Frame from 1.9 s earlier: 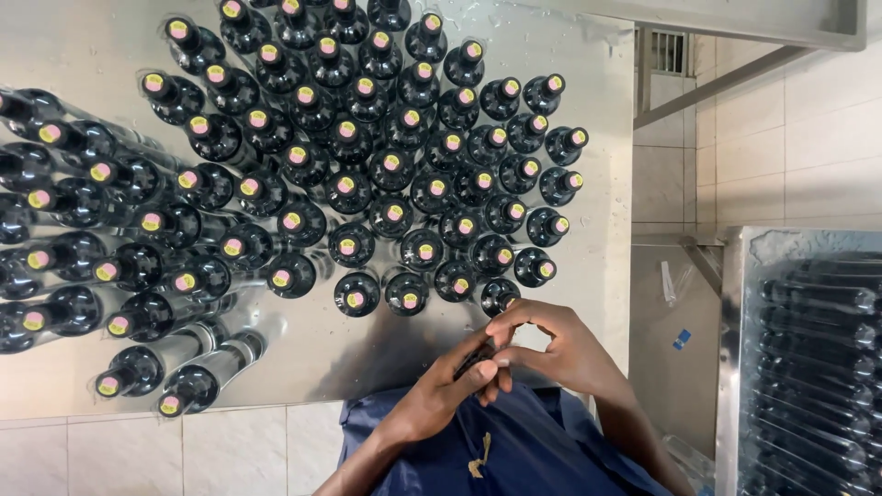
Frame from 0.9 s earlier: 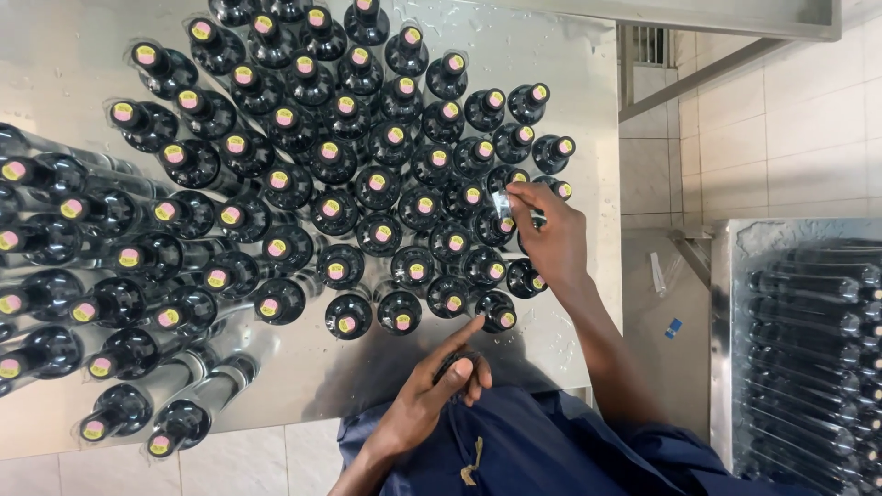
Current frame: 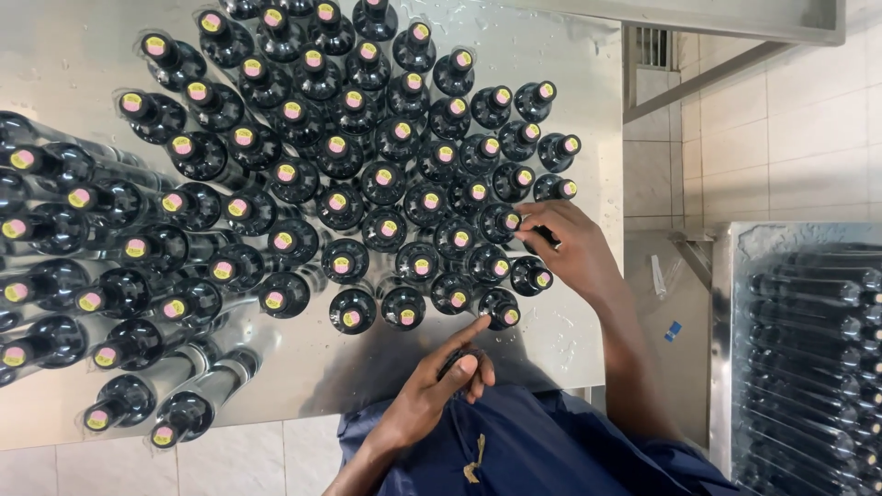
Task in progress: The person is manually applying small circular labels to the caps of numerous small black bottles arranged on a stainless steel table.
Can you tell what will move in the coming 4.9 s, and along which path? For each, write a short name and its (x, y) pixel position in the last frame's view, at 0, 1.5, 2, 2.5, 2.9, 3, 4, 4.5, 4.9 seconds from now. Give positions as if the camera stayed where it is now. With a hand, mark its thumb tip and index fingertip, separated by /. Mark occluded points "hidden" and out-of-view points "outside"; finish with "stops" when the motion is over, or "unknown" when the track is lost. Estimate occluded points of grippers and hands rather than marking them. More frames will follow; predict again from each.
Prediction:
stack of clear printed plastic sleeves: (464, 366) (661, 413) outside (858, 331) (791, 273) (778, 282) (739, 171) (717, 150) (729, 144)
clear plastic sleeve: hidden hidden hidden hidden (768, 190) (756, 176) (584, 84) (578, 92) (592, 96)
left hand: (469, 360)/(485, 316) (685, 407)/(666, 367) outside outside/(850, 287) (807, 262)/(756, 228) (784, 276)/(734, 244) (732, 171)/(670, 179) (713, 145)/(649, 146) (734, 134)/(658, 137)
right hand: (518, 237)/(520, 230) (705, 432)/(700, 407) (880, 380)/(872, 368) (863, 308)/(862, 304) (771, 177)/(758, 168) (754, 159)/(739, 148) (589, 89)/(577, 84) (587, 90)/(562, 92) (734, 134)/(723, 139)

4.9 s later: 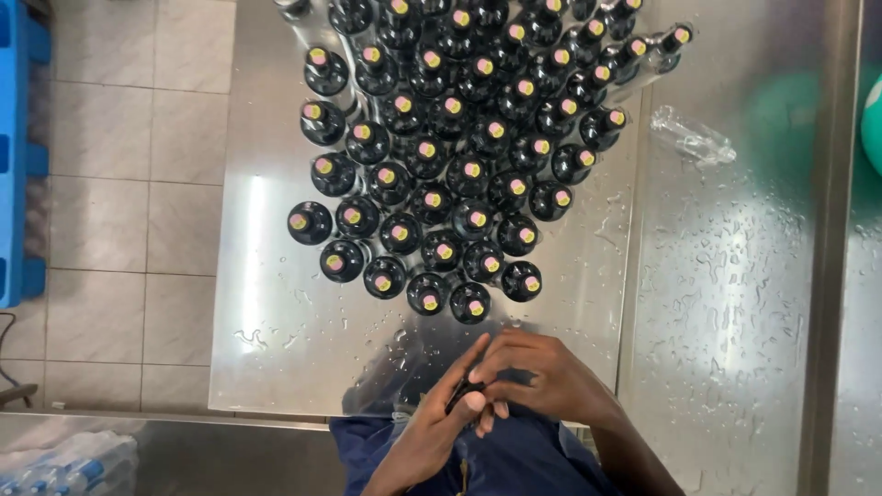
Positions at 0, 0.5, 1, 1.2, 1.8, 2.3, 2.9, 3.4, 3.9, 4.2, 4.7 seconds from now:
stack of clear printed plastic sleeves: (469, 397) (434, 375) (426, 368) (427, 371) (430, 370) (485, 394) (457, 434) (447, 440) (449, 444) (445, 442) (476, 446)
clear plastic sleeve: hidden (474, 234) (477, 218) (475, 216) (473, 215) hidden hidden hidden hidden hidden hidden
left hand: (478, 384)/(483, 333) (433, 359)/(450, 319) (423, 352)/(441, 317) (423, 355)/(443, 320) (427, 355)/(443, 313) (485, 392)/(496, 346) (448, 399)/(479, 368) (433, 410)/(469, 379) (434, 414)/(469, 382) (431, 414)/(465, 381) (485, 442)/(499, 385)
right hand: (479, 392)/(474, 377) (489, 234)/(485, 222) (478, 230)/(482, 219) (481, 231)/(485, 192) (465, 315)/(461, 279) (510, 365)/(503, 355) (539, 308)/(543, 298) (535, 307)/(541, 282) (524, 313)/(532, 278) (523, 315)/(540, 276) (482, 438)/(474, 418)

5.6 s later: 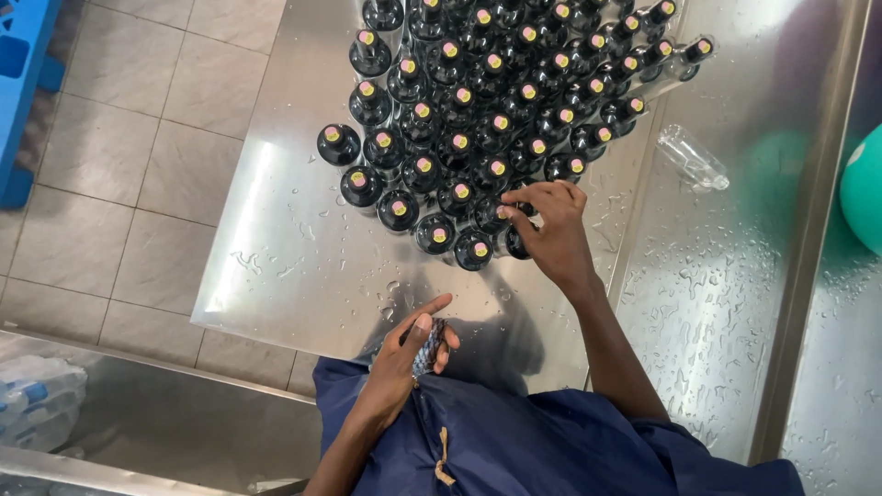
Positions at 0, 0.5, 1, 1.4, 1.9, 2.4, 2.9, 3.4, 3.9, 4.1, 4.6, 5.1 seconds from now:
stack of clear printed plastic sleeves: (429, 347) (429, 355) (435, 361) (414, 360) (394, 360) (399, 354) (407, 352) (453, 367) (423, 372) (423, 366) (424, 379) (422, 401)
clear plastic sleeve: hidden hidden hidden (457, 213) (459, 192) (461, 192) hidden hidden hidden hidden hidden hidden
left hand: (427, 316)/(452, 295) (428, 324)/(453, 302) (440, 338)/(454, 310) (410, 332)/(435, 300) (386, 332)/(414, 304) (391, 327)/(420, 302) (402, 327)/(426, 297) (459, 344)/(477, 319) (423, 341)/(441, 314) (420, 340)/(440, 314) (418, 352)/(439, 323) (421, 376)/(443, 342)
right hand: (501, 211)/(503, 204) (499, 230)/(492, 198) (443, 342)/(436, 328) (467, 213)/(460, 205) (463, 197)/(463, 187) (466, 206)/(454, 186) (456, 234)/(445, 210) (476, 339)/(475, 315) (477, 242)/(475, 231) (478, 255)/(480, 248) (471, 264)/(482, 255) (476, 266)/(480, 249)

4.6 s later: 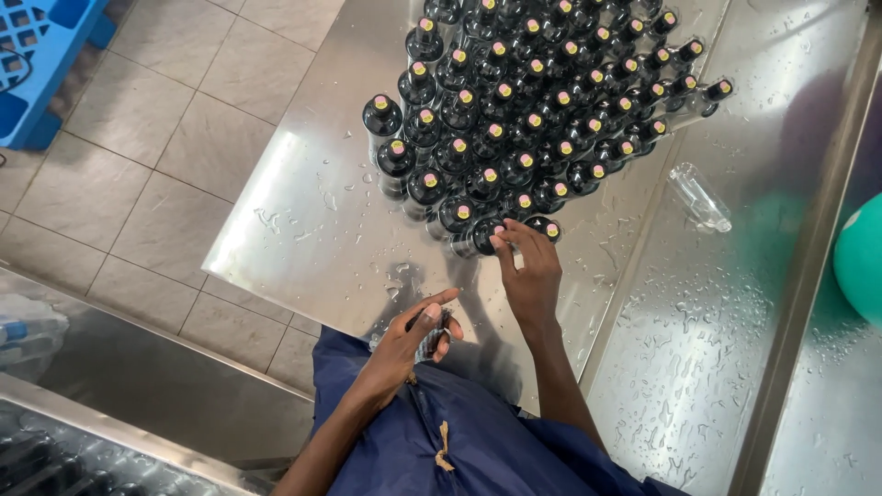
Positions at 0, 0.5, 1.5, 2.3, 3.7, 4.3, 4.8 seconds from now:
stack of clear printed plastic sleeves: (433, 335) (428, 354) (407, 325) (294, 231) (287, 265) (301, 257) (293, 234)
clear plastic sleeve: hidden hidden hidden hidden hidden (342, 238) (417, 158)
left hand: (433, 304)/(453, 288) (434, 325)/(454, 305) (420, 308)/(449, 304) (297, 198)/(344, 213) (290, 236)/(339, 233) (307, 229)/(357, 232) (297, 201)/(342, 211)
right hand: (490, 240)/(502, 232) (493, 245)/(499, 230) (422, 316)/(428, 301) (451, 208)/(464, 198) (369, 242)/(382, 201) (345, 239)/(352, 225) (420, 163)/(424, 149)

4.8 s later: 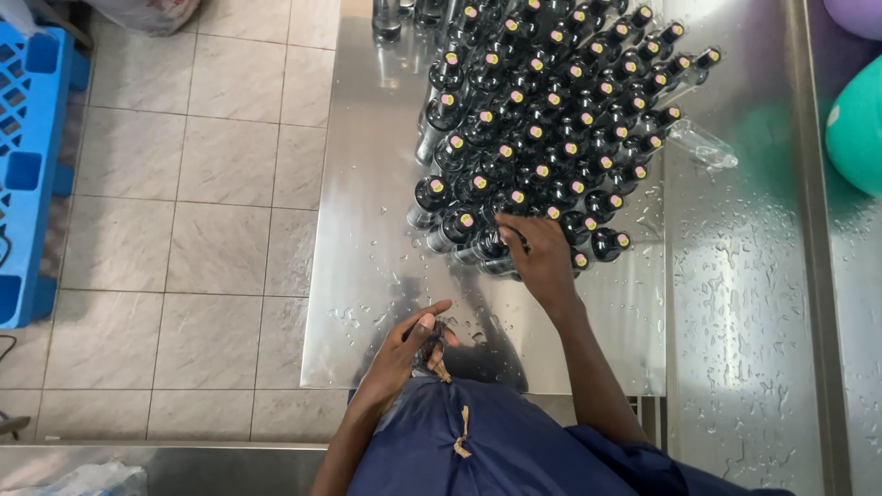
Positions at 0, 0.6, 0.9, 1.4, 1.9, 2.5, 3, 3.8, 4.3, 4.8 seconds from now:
stack of clear printed plastic sleeves: (430, 343) (437, 340) (447, 331) (437, 322) (427, 312) (428, 307) (426, 304) (413, 287) (392, 284) (389, 268)
clear plastic sleeve: hidden hidden hidden hidden hidden hidden hidden (429, 206) (425, 175) (434, 177)
left hand: (431, 316)/(453, 301) (440, 309)/(459, 300) (452, 307)/(466, 286) (437, 293)/(459, 281) (426, 281)/(452, 277) (426, 277)/(450, 272) (425, 274)/(447, 264) (409, 259)/(435, 247) (385, 254)/(413, 248) (385, 236)/(418, 237)
right hand: (503, 233)/(499, 218) (500, 251)/(501, 217) (461, 326)/(461, 295) (481, 226)/(479, 210) (463, 232)/(460, 217) (460, 234)/(451, 202) (455, 246)/(448, 210) (441, 206)/(435, 196) (440, 177)/(427, 166) (439, 195)/(441, 197)

